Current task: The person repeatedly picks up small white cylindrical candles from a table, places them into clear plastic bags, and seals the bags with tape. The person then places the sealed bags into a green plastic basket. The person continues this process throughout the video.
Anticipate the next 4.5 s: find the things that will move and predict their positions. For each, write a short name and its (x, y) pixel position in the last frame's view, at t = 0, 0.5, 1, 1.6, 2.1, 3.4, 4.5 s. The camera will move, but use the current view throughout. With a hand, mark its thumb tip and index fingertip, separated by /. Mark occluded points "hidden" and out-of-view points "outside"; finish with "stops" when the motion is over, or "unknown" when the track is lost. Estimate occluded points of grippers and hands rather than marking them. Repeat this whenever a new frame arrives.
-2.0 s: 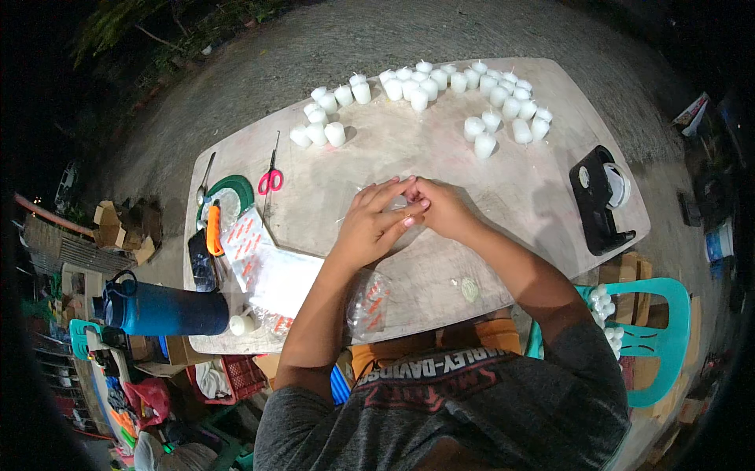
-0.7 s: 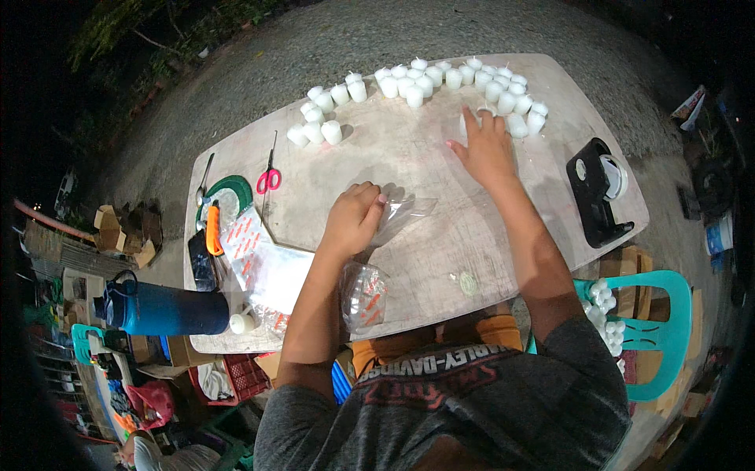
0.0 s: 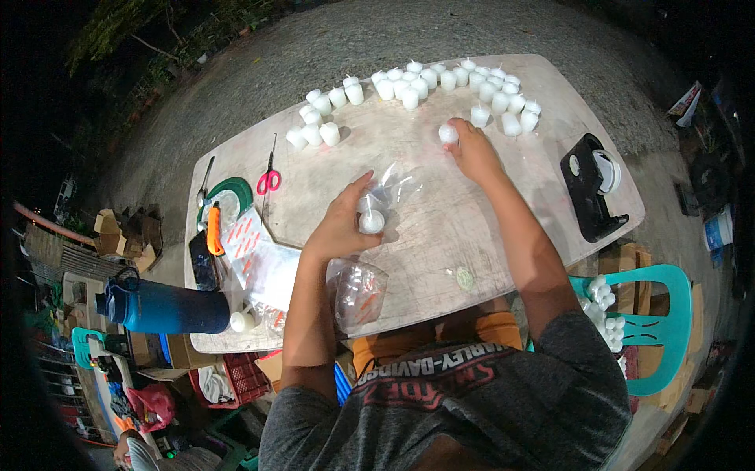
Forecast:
clear plastic bag: (387, 200) (383, 210) (393, 209) (396, 208) (390, 217) (374, 222) (378, 205)
small white candle: (448, 133) (414, 188) (397, 211) (395, 211) (375, 223) (349, 223) (358, 217)
small white candle: hidden (437, 183) (440, 186) (406, 194) hidden (354, 205) (361, 195)
small white candle: hidden hidden hidden hidden hidden (444, 39) (443, 172)
left hand: (379, 235)/(365, 177) (387, 239)/(377, 182) (392, 237)/(382, 186) (394, 234)/(386, 186) (393, 239)/(385, 199) (375, 246)/(355, 201) (378, 237)/(363, 184)
right hand: (447, 149)/(450, 126) (422, 203)/(417, 178) (429, 177)/(424, 173) (419, 203)/(419, 179) (401, 197)/(396, 191) (456, 52)/(445, 35) (452, 189)/(442, 163)

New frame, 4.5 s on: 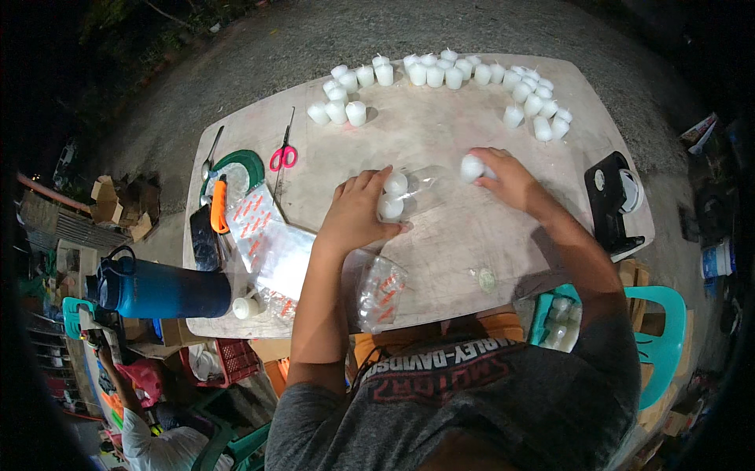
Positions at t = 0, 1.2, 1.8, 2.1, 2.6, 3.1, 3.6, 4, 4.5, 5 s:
clear plastic bag: (403, 194) (407, 205) (429, 209) (431, 218) (431, 200) (433, 210) (423, 203) (428, 208) (429, 189) (509, 300)
small white candle: (472, 167) (406, 213) (424, 223) (425, 230) (429, 214) hidden hidden hidden hidden hidden
small white candle: (487, 173) (413, 191) (429, 195) (425, 205) (427, 185) hidden hidden hidden hidden hidden
strip of clear tape: hidden hidden hidden hidden hidden hidden hidden hidden (636, 213) (631, 263)
left hand: (401, 227)/(389, 169) (406, 236)/(404, 177) (433, 236)/(429, 175) (442, 237)/(436, 185) (441, 230)/(424, 168) (440, 231)/(428, 179) (436, 220)/(424, 186) (425, 202)/(418, 197) (410, 154)/(396, 161) (499, 270)/(488, 270)
right hand: (479, 186)/(471, 158) (427, 202)/(424, 194) (440, 184)/(416, 185) (435, 191)/(417, 184) (440, 182)/(428, 172) (443, 194)/(442, 184) (442, 213)/(442, 194) (434, 196)/(437, 189) (644, 209)/(649, 208) (634, 252)/(633, 239)

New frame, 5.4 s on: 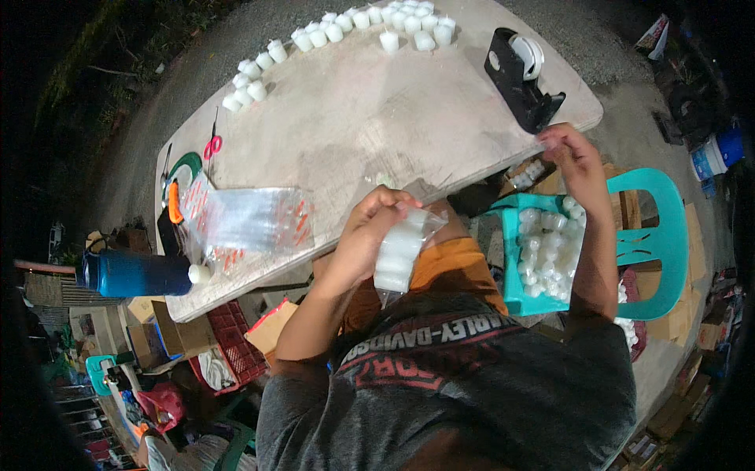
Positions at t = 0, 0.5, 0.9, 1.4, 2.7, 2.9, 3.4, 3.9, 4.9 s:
clear plastic bag: (402, 250) (406, 303) (418, 309) (401, 302) (409, 303) (406, 303) (413, 302) (422, 307) (397, 271)
strip of clear tape: (550, 145) (421, 269) (418, 282) hidden hidden hidden hidden hidden hidden
strip of clear tape: hidden hidden hidden hidden (543, 66) (553, 66) (531, 173) (431, 269) hidden
left hand: (401, 210)/(393, 213) (415, 263)/(408, 267) (416, 293)/(404, 298) (417, 321)/(383, 275) (403, 284)/(402, 283) (408, 289)/(402, 283) (403, 264)/(412, 277) (425, 281)/(425, 280) (394, 308)/(386, 257)
right hand: (546, 152)/(540, 148) (428, 273)/(442, 259) (426, 282)/(435, 279) (423, 269)/(417, 278) (544, 64)/(556, 60) (564, 72)/(570, 66) (529, 173)/(522, 170) (433, 276)/(433, 256) (410, 266)/(400, 254)

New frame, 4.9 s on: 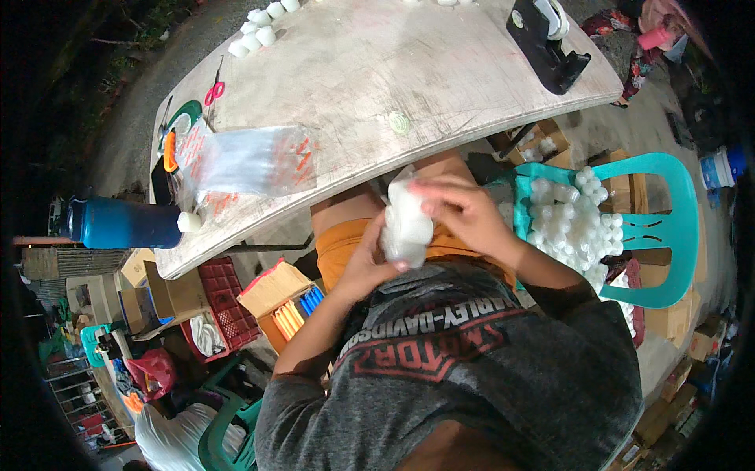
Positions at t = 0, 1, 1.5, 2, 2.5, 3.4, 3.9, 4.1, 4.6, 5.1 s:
clear plastic bag: (407, 221) (417, 261) (427, 266) (433, 252) (448, 240) (444, 238) (407, 206) (403, 202) (418, 212) (501, 229)
strip of clear tape: hidden (572, 29) (573, 41) (609, 80) (463, 199) (465, 211) hidden hidden hidden hidden
left hand: (401, 262)/(395, 208) (400, 268)/(435, 214) (427, 248)/(445, 230) (438, 246)/(434, 215) (459, 269)/(456, 196) (451, 274)/(438, 186) (427, 233)/(452, 215) (426, 231)/(459, 223) (441, 248)/(449, 236) (500, 215)/(505, 192)
right hand: (423, 215)/(412, 201) (579, 29)/(580, 24) (576, 41)/(576, 44) (594, 81)/(590, 88) (484, 231)/(502, 208) (474, 241)/(491, 195) (495, 128)/(467, 116) (478, 169)/(454, 152) (446, 212)/(435, 191) (496, 265)/(511, 216)

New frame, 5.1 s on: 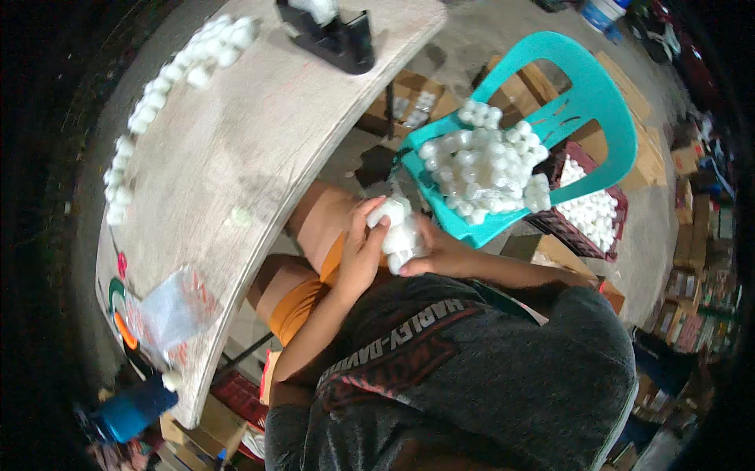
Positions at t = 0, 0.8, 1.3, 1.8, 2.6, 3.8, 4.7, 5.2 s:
clear plastic bag: (398, 233) (528, 150) (521, 140) hidden hidden hidden hidden hidden
clear plastic bag: hidden hidden hidden hidden (180, 308) (177, 223) (181, 211) (165, 214)
small white candle: hidden hidden hidden hidden (211, 54) (211, 54) (248, 35) (139, 188)
left hand: (385, 224)/(377, 198) (292, 263)/(295, 249) (182, 340)/(179, 326) (177, 327)/(159, 327) (172, 301)/(170, 285) (181, 199)/(155, 187) (200, 193)/(198, 180) (169, 199)/(164, 186)
right hand: (408, 274)/(400, 214) (533, 161)/(535, 131) (535, 142)/(543, 117) (295, 216)/(277, 217) (218, 312)/(213, 295) (187, 191)/(196, 186) (249, 34)/(260, 16) (170, 171)/(155, 162)

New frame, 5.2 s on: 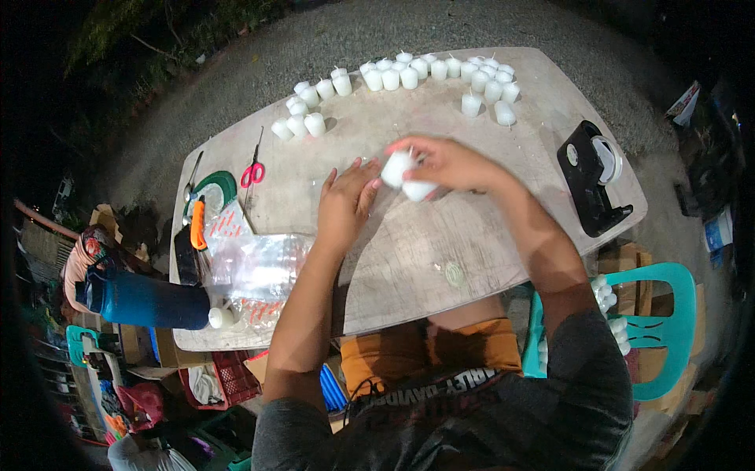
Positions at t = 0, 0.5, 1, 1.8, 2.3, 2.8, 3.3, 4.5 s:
clear plastic bag: (360, 191) (361, 187) (371, 198) (393, 198) (394, 196) (403, 197) (377, 197) (387, 206)
small white candle: (398, 168) (391, 196) (375, 198) hidden hidden hidden (359, 211) (373, 216)
small white candle: (419, 187) (413, 197) (396, 177) hidden hidden hidden (373, 193) (381, 193)
small white candle: (504, 113) (504, 113) (504, 113) (504, 113) (504, 113) (504, 113) (516, 110) (422, 186)
small white candle: (510, 92) (510, 92) (510, 92) (510, 92) (510, 92) (510, 92) (511, 92) (400, 203)
left hand: (379, 184)/(379, 167) (393, 196)/(390, 169) (389, 195)/(382, 170) (386, 194)/(397, 170) (390, 193)/(390, 165) (391, 195)/(393, 164) (341, 167)/(364, 157) (393, 239)/(380, 171)
right hand: (413, 170)/(397, 143) (413, 209)/(398, 181) (398, 193)/(396, 170) (387, 201)/(394, 182) (387, 195)/(392, 189) (399, 192)/(394, 177) (512, 104)/(524, 82) (425, 202)/(418, 174)

